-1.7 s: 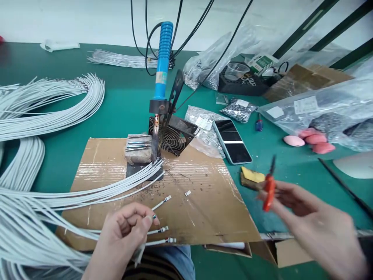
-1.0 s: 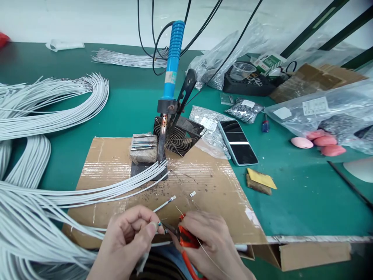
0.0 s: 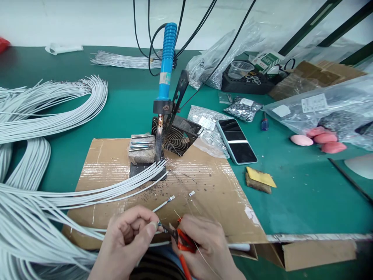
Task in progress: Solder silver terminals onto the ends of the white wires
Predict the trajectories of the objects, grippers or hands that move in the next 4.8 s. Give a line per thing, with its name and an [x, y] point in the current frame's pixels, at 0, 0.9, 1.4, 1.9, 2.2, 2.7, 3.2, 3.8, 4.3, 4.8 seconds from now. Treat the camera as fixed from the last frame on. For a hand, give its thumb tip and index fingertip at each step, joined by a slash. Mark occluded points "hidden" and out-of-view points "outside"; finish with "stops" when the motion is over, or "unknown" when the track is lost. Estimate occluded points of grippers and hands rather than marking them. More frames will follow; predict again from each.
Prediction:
red-handled scissors: [182, 244] [304, 183] stops
single white wire: [149, 229] [142, 214] [143, 217] [148, 225] [145, 221] [150, 228] [144, 210] [145, 211] stops
small silver terminal: [192, 194] [192, 194] [192, 194] [192, 194] [192, 194] [192, 194] [192, 193] [166, 199] [165, 202] [166, 203]
thin solder wire: [202, 254] [190, 230] [184, 217] [191, 233] [193, 237] [198, 234] [223, 224] [203, 215] [197, 225] [201, 225]
left hand: [163, 219]/[159, 230] [159, 200]/[151, 213] [162, 204]/[155, 211] unknown

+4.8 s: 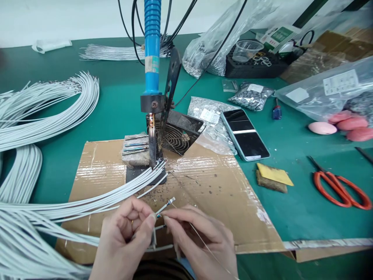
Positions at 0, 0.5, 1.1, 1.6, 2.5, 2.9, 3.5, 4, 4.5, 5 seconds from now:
single white wire: [140, 229] [142, 231] [137, 229] [142, 229] [139, 212] [138, 196] [135, 184] stops
small silver terminal: [163, 216] [161, 221] [163, 216] [164, 212] [162, 199] [159, 183] [156, 172] stops
thin solder wire: [205, 243] [204, 253] [232, 245] [213, 241] [188, 205] [179, 193] [176, 187] stops
left hand: [168, 213]/[153, 223] [167, 211]/[154, 225] [165, 213]/[151, 223] [164, 221]/[158, 225] [159, 200]/[154, 207] [155, 185]/[151, 191] [153, 172]/[149, 177] [146, 172]/[148, 176] stops
right hand: [166, 216]/[160, 216] [164, 222]/[162, 225] [187, 213]/[187, 217] [167, 209]/[163, 211] [197, 196]/[186, 183] [181, 187]/[181, 199] [173, 178]/[172, 190] stops

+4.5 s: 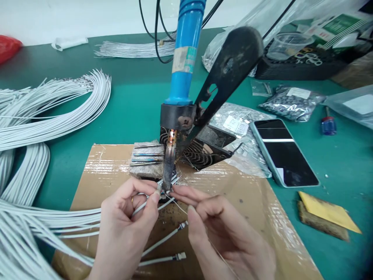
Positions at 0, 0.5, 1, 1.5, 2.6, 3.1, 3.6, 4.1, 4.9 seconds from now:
left hand: [155, 192]/[157, 199] [156, 193]/[157, 200] [157, 191]/[157, 197] [161, 194]/[160, 200] stops
right hand: [189, 205]/[189, 227] [188, 206]/[188, 226] [187, 205]/[189, 226] [187, 205]/[186, 224] [185, 205]/[188, 225] [185, 205]/[188, 225] [183, 205]/[187, 225] [185, 205]/[188, 226] [181, 204]/[185, 224]

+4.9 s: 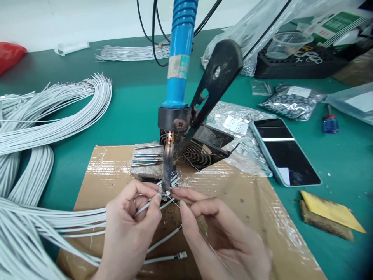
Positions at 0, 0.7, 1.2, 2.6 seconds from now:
single white wire: [144, 208] [144, 209] [143, 208] [143, 218]
small silver terminal: [167, 193] [169, 194] [168, 194] [169, 201]
thin solder wire: [194, 222] [193, 224] [194, 224] [216, 248]
left hand: [162, 196]/[160, 201] [158, 195]/[159, 202] [157, 195]/[159, 201] [161, 203]/[159, 211]
right hand: [181, 204]/[185, 223] [179, 206]/[184, 221] [180, 205]/[182, 221] [189, 205]/[188, 213]

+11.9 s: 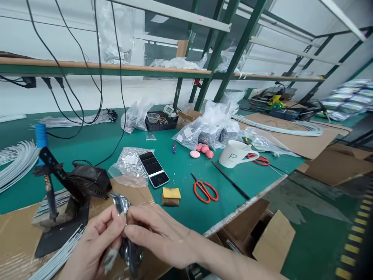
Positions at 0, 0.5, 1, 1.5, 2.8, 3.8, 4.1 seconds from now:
small plastic bag of dark terminals: [127, 237] [129, 215] [131, 229] [129, 241] [134, 204] [124, 195] [120, 194]
right hand: [120, 230]/[141, 236] [130, 244]/[144, 238] [135, 231]/[144, 238] [130, 213]/[141, 229] [132, 187]/[133, 178] [125, 205]/[123, 195] [122, 209]/[121, 199]

